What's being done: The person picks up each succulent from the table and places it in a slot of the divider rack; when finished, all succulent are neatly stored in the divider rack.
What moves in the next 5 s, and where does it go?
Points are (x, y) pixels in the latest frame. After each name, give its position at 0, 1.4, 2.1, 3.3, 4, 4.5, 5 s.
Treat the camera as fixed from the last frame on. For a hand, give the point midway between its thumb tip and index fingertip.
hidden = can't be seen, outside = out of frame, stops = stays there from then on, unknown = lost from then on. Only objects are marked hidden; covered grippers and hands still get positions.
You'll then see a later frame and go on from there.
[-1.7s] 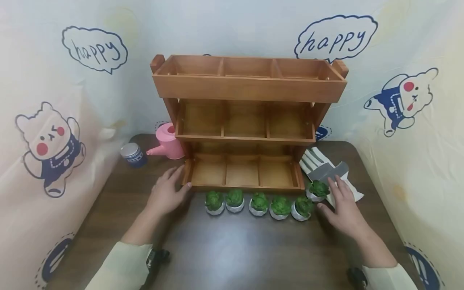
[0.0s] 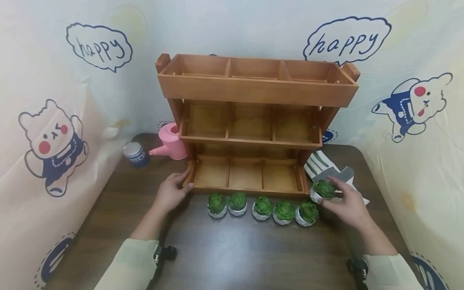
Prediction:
green succulent in white pot: (323, 191) (289, 179) (275, 181) stops
right hand: (318, 189) (283, 177) (271, 179) (289, 185) (295, 202) (296, 211) (300, 213)

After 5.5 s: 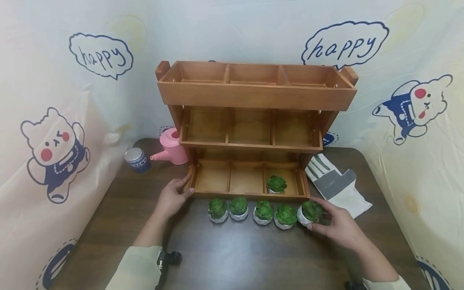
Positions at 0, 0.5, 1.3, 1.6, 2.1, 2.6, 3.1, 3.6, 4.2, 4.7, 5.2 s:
green succulent in white pot: (310, 213) (307, 207) (293, 197) (288, 195) (276, 187) (269, 183) (260, 179) (252, 177) (244, 178) (238, 179) (238, 182)
right hand: (302, 213) (301, 206) (288, 196) (281, 194) (270, 186) (262, 181) (252, 177) (245, 176) (237, 176) (231, 178) (230, 182)

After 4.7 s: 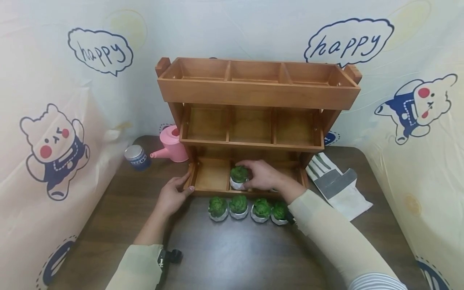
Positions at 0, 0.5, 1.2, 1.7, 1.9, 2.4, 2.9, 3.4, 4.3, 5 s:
right hand: (232, 177) (230, 180) (238, 178) (247, 181) (250, 182) (259, 187) (264, 197) (270, 204) (275, 213) (274, 214)

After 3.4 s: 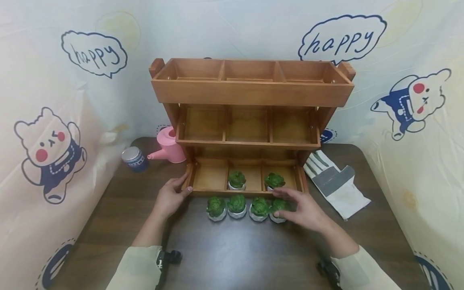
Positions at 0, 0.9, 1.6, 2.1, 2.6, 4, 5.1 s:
green succulent in white pot: (279, 211) (280, 212) (280, 213) (283, 210) (280, 200) (247, 179) (222, 176)
right hand: (268, 203) (273, 211) (272, 212) (276, 209) (272, 198) (238, 177) (212, 174)

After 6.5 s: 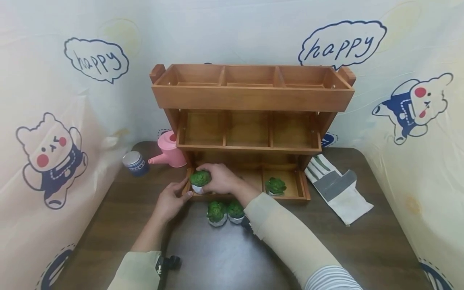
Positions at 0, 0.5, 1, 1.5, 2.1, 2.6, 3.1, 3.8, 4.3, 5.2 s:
right hand: (191, 180) (190, 182) (190, 183) (193, 182) (197, 179) (205, 179) (210, 184) (221, 191) (234, 194) (250, 200)

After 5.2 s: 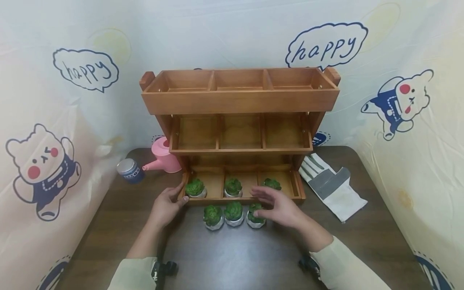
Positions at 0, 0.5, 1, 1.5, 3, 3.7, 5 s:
green succulent in white pot: (255, 216) (255, 216) (256, 216) (256, 216) (266, 201) (270, 188) (277, 153)
right hand: (246, 202) (251, 208) (250, 215) (249, 217) (259, 199) (264, 188) (273, 150)

